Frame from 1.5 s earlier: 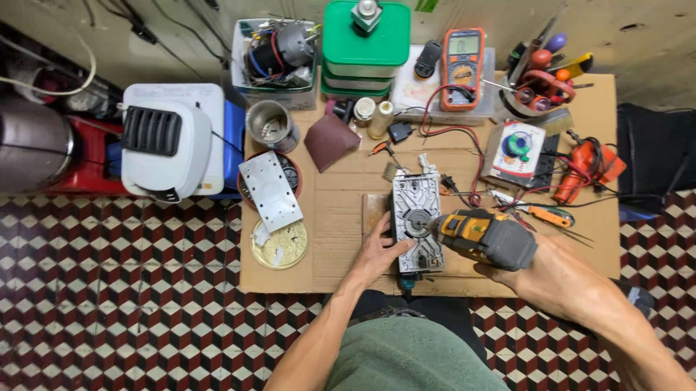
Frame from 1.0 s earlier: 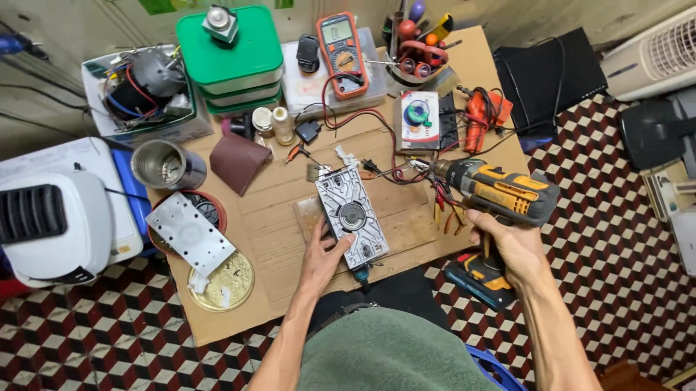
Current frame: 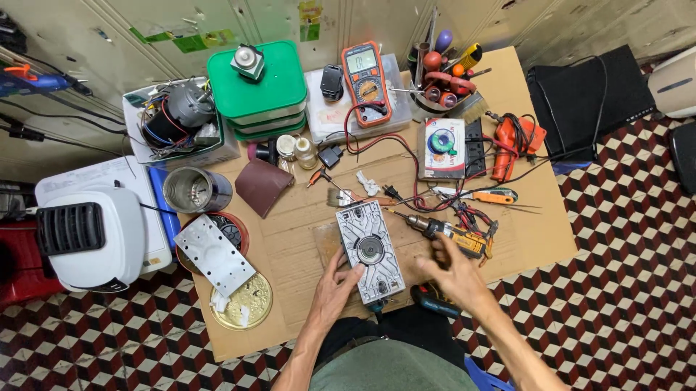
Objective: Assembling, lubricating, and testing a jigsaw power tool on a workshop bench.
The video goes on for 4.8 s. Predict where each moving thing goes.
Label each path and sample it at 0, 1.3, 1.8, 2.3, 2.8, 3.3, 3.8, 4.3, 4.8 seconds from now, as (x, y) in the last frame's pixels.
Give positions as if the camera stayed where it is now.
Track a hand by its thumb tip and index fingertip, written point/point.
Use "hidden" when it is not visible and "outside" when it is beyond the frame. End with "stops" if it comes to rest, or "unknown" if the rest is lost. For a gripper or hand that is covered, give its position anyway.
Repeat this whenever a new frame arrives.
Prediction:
black and orange T-handle hex key: hidden (262, 228) (331, 247) (347, 253) (356, 255) (349, 257) (345, 259) (327, 262) (353, 238)
left hand: (358, 266)/(339, 244) (264, 242)/(253, 239) (326, 264)/(315, 253) (344, 265)/(334, 254) (350, 268)/(339, 255) (343, 267)/(332, 259) (355, 268)/(356, 251) (345, 262)/(345, 254) (356, 258)/(353, 254)
right hand: (416, 266)/(442, 236) (355, 287)/(395, 233) (352, 293)/(391, 236) (352, 293)/(390, 237) (350, 293)/(384, 236) (351, 294)/(390, 237) (352, 292)/(384, 237) (350, 292)/(387, 236) (352, 290)/(379, 238)

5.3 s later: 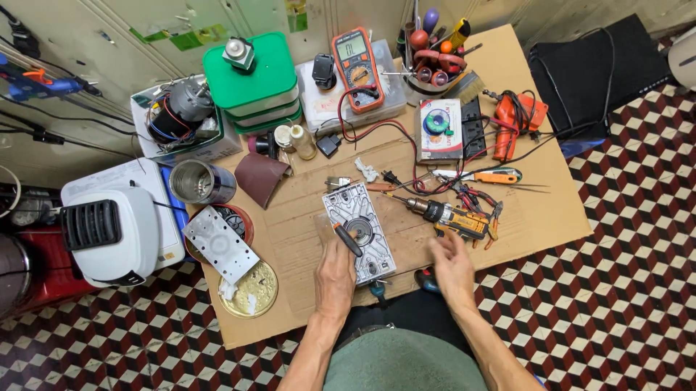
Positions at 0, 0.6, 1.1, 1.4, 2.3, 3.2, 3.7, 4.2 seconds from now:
yellow and black cordless drill: (451, 224) (457, 229) (509, 215) (497, 230) (449, 240) (454, 233) stops
black and orange T-handle hex key: (348, 240) (350, 240) (330, 242) (339, 242) (342, 246) (341, 252) (338, 254) (347, 254)
left hand: (351, 250)/(352, 234) (353, 251)/(356, 234) (347, 244)/(340, 237) (350, 247)/(340, 236) (347, 253)/(344, 238) (343, 268)/(343, 257) (336, 267)/(348, 261) (353, 262)/(351, 260)
right hand: (428, 243)/(446, 230) (447, 251)/(470, 246) (497, 244)/(513, 226) (478, 257)/(477, 240) (444, 268)/(434, 244) (446, 262)/(440, 241) (449, 259)/(441, 236) (449, 258)/(440, 235)

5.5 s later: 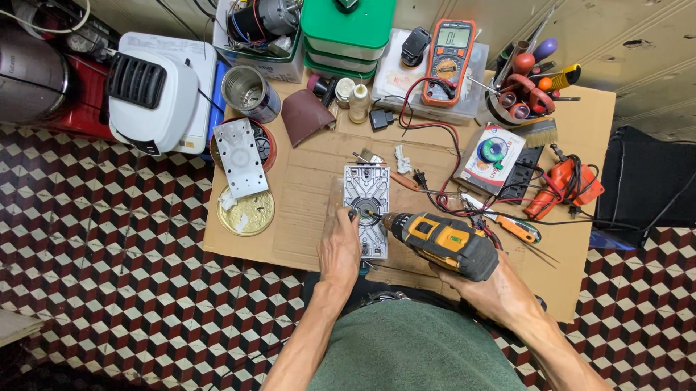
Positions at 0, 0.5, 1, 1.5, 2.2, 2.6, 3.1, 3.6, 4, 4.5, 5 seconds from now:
yellow and black cordless drill: (449, 248) (430, 227) (418, 225) (414, 232) (415, 229) (409, 228) (414, 222) (405, 221) (408, 224) (406, 226) (399, 234)
right hand: (437, 273)/(436, 246) (445, 243)/(427, 212) (434, 235)/(397, 193) (425, 246)/(398, 194) (428, 245)/(399, 196) (442, 238)/(400, 195) (437, 240)/(407, 199) (436, 237)/(407, 204) (433, 239)/(405, 206) (443, 237)/(405, 194) (430, 238)/(390, 195)

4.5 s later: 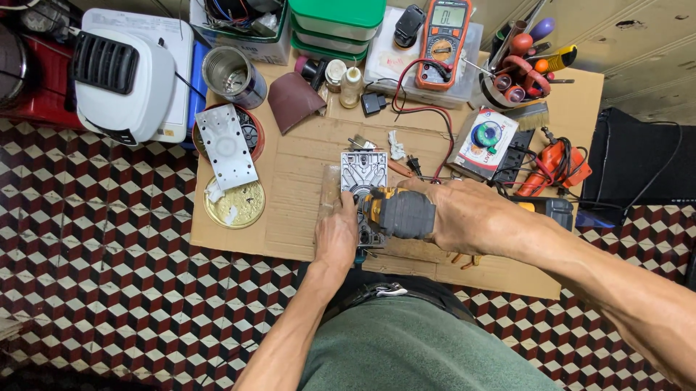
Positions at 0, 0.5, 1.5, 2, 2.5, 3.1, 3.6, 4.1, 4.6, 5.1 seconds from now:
yellow and black cordless drill: (405, 213) (400, 222) (414, 214) (458, 182) (505, 247) (489, 221) (494, 226) stops
teal power sander with ribbed metal base: (363, 200) (365, 200) (370, 201) (369, 201) (362, 201) (360, 198) (373, 193) (375, 193) (363, 186) (365, 180)
black and orange T-handle hex key: hidden hidden hidden hidden (339, 197) (334, 197) (326, 196) (315, 200) (307, 202) (307, 202)
left hand: (353, 209)/(345, 206) (345, 213)/(346, 199) (355, 208)/(351, 201) (358, 207)/(350, 202) (348, 204)/(337, 201) (345, 202)/(334, 201) (326, 196)/(331, 196) (298, 189)/(286, 175) (328, 167)/(348, 172) (345, 179)/(352, 180)
right hand: (444, 224)/(404, 181) (432, 226)/(390, 182) (429, 209)/(382, 194) (462, 215)/(444, 157) (494, 254)/(485, 244) (485, 229)/(502, 218) (347, 217)/(400, 176) (375, 211)/(412, 184) (389, 201)/(398, 163) (412, 224)/(416, 215)

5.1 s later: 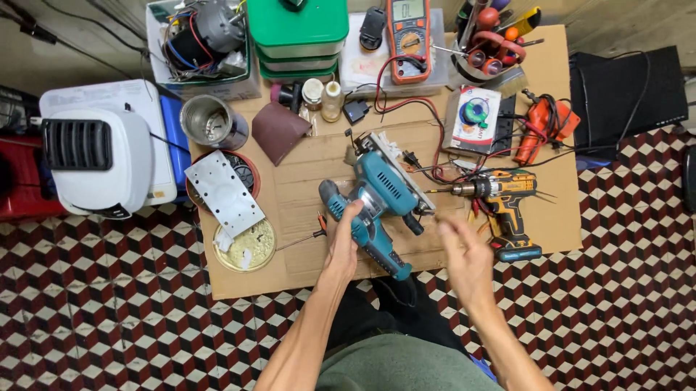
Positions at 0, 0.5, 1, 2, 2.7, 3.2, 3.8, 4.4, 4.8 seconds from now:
teal power sander with ribbed metal base: (376, 199) (399, 220) (388, 223) (407, 249) (403, 222) (363, 247) (314, 253) (325, 251) (320, 263)
left hand: (358, 204)/(362, 202) (369, 212)/(358, 199) (364, 216)/(352, 204) (378, 231)/(380, 221) (381, 225)/(371, 206) (373, 247)/(359, 218) (273, 243)/(277, 236) (234, 217)/(212, 223) (226, 241)/(228, 234)
right hand: (438, 230)/(436, 218) (401, 275)/(415, 232) (430, 280)/(436, 264) (398, 292)/(403, 269) (376, 255)/(384, 244) (424, 259)/(422, 250) (368, 237)/(401, 189) (362, 247)/(379, 205) (364, 246)/(375, 210)

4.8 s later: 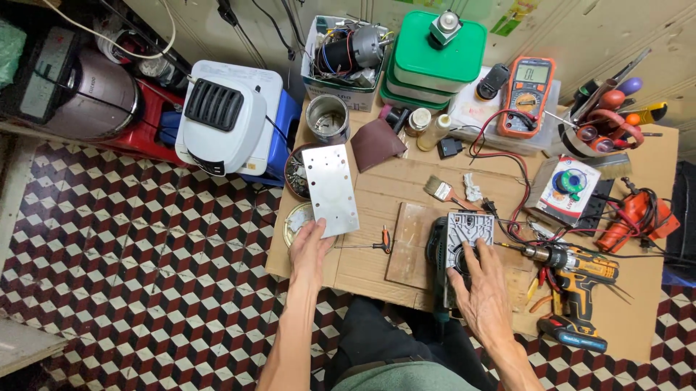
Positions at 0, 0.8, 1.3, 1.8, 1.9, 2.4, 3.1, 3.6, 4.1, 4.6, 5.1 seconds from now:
teal power sander with ribbed metal base: (463, 252) (596, 364) (605, 346) stops
rectangular metal plate with holes: (331, 190) (474, 250) (487, 253) (482, 255) (484, 255) (488, 262) (512, 244) (523, 262) (521, 271) (509, 276) (487, 239)
left hand: (321, 224)/(321, 220) (454, 281)/(452, 274) (463, 281)/(460, 274) (461, 283)/(457, 275) (463, 285)/(458, 276) (480, 284)/(479, 271) (467, 261)/(445, 237) (522, 235)/(507, 207) (520, 227)/(523, 232) (480, 225)/(487, 224) (432, 205)/(438, 202)
right hand: (450, 274)/(471, 244) (488, 292)/(487, 257) (526, 217)/(519, 198) (502, 212)/(492, 210) (504, 209)/(494, 212) (518, 211)/(497, 204) (535, 234)/(516, 222) (542, 255)/(517, 236) (534, 266)/(513, 246) (531, 256)/(505, 247) (539, 272)/(517, 256)

